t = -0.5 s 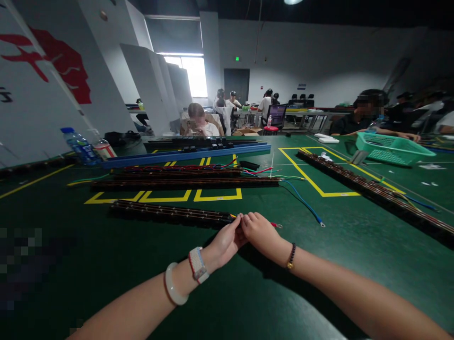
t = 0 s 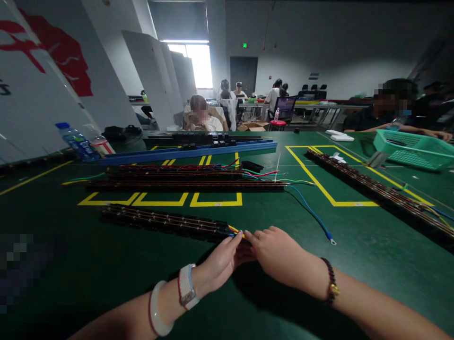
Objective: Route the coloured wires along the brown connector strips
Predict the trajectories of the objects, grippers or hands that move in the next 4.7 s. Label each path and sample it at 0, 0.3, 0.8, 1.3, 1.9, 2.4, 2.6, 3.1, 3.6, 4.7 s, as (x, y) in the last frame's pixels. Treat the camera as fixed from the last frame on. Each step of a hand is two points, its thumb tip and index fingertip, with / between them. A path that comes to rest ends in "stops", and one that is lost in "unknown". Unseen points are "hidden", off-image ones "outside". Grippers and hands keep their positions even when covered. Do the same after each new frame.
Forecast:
short brown connector strip with yellow and blue wires: (165, 222) (166, 218) (167, 220) (163, 228) (161, 225) (161, 228) stops
left hand: (244, 234)/(250, 239) (244, 235)/(249, 240) (243, 251)/(235, 242) (244, 241)/(251, 240) (242, 240)/(246, 254) (245, 240)/(252, 250) (245, 243)/(256, 249) (246, 250)/(257, 257) (249, 252)/(256, 257) (241, 245)/(236, 261)
right hand: (255, 251)/(245, 237) (253, 244)/(247, 241) (251, 236)/(253, 234) (251, 248)/(252, 251) (245, 215)/(249, 214) (263, 291)/(251, 258) (260, 259)/(250, 251) (195, 215)/(201, 212) (243, 214)/(238, 207) (262, 232)/(253, 225)

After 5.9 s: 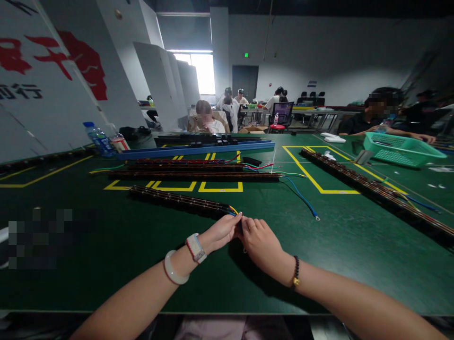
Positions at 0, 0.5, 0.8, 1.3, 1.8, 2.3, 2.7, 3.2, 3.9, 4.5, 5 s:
left hand: (245, 215)/(247, 223) (244, 216)/(250, 220) (244, 217)/(249, 221) (243, 216)/(247, 221) (241, 216)/(246, 221) (243, 214)/(250, 218) (244, 219)/(251, 222) (244, 220)/(254, 219) (243, 218)/(245, 227) (240, 221)/(231, 231) (247, 235)/(236, 241)
right hand: (244, 236)/(240, 222) (251, 223)/(249, 220) (251, 226)/(252, 224) (257, 203)/(259, 202) (247, 194)/(251, 195) (254, 227)/(245, 223) (214, 189)/(216, 189) (205, 199)/(207, 199) (227, 190)/(223, 184) (266, 205)/(259, 200) (226, 211)/(214, 206)

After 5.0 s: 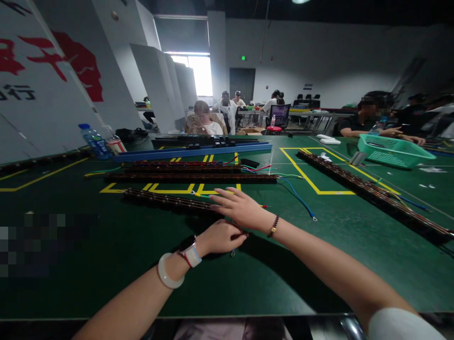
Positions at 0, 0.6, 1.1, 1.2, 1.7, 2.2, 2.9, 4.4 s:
short brown connector strip with yellow and blue wires: (176, 202) (176, 204) (175, 201) (173, 200) (154, 184) stops
long brown connector strip with red and blue wires: (360, 187) (360, 187) (360, 187) (360, 187) (360, 187) (360, 187) (359, 188) (276, 174)
left hand: (246, 236)/(235, 243) (246, 242)/(237, 245) (245, 240)/(237, 243) (246, 240)/(238, 242) (241, 236)/(232, 240) (237, 228)/(234, 232) (216, 203)/(215, 202) (122, 215)/(101, 200)
right hand: (224, 213)/(213, 208) (235, 217)/(239, 210) (220, 209)/(225, 201) (217, 204)/(223, 197) (185, 188)/(192, 181) (274, 175)/(276, 165) (375, 204)/(399, 208) (323, 192)/(333, 174)

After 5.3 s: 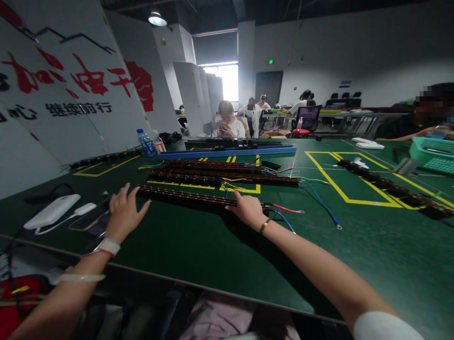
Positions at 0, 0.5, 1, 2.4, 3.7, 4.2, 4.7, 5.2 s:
long brown connector strip with red and blue wires: (201, 200) (193, 202) (198, 199) (210, 182) (203, 200) stops
left hand: (148, 201)/(138, 188) (243, 236)/(243, 241) (273, 223)/(279, 230) unknown
right hand: (226, 208)/(235, 197) (260, 208)/(262, 200) (272, 226)/(272, 223) (275, 216)/(270, 213) (288, 230)/(293, 232) (287, 207)/(290, 214) (289, 208)/(297, 224) (294, 219)/(291, 210)

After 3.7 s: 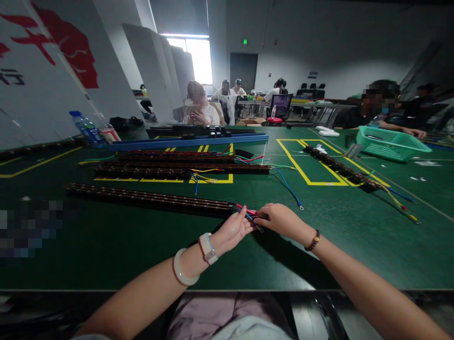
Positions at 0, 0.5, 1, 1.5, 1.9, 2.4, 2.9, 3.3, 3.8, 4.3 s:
left hand: (247, 206)/(256, 213) (249, 210)/(257, 218) (250, 210)/(259, 217) (248, 213)/(259, 226) (247, 216)/(257, 233) (248, 221)/(248, 242) (243, 227)/(247, 232) (249, 228)/(252, 230) (253, 211)/(258, 217) (251, 209)/(255, 214)
right hand: (256, 219)/(260, 220) (255, 196)/(258, 203) (257, 197)/(265, 211) (261, 207)/(259, 199) (257, 208)/(258, 210) (255, 203)/(257, 202) (252, 215)/(251, 197) (248, 225)/(248, 208) (254, 212)/(256, 216) (253, 218)/(252, 214)

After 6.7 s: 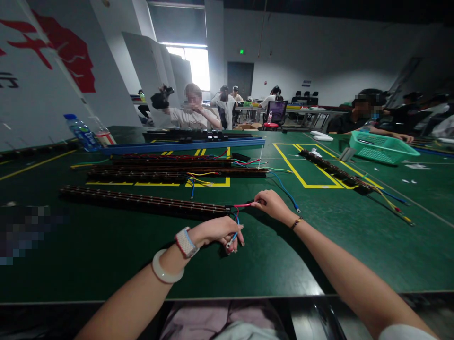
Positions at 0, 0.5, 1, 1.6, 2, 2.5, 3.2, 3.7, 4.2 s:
left hand: (247, 226)/(244, 246) (243, 211)/(256, 226) (246, 215)/(255, 219) (245, 214)/(246, 220) (246, 216)/(249, 221) (245, 215)/(254, 221) (244, 214)/(249, 225) (245, 217)/(249, 232) (241, 215)/(247, 219)
right hand: (251, 206)/(256, 204) (244, 234)/(241, 204) (249, 225)/(251, 214) (243, 225)/(245, 224) (245, 227)/(251, 220) (250, 214)/(255, 218) (247, 195)/(251, 202) (249, 197)/(254, 190) (242, 225)/(243, 202)

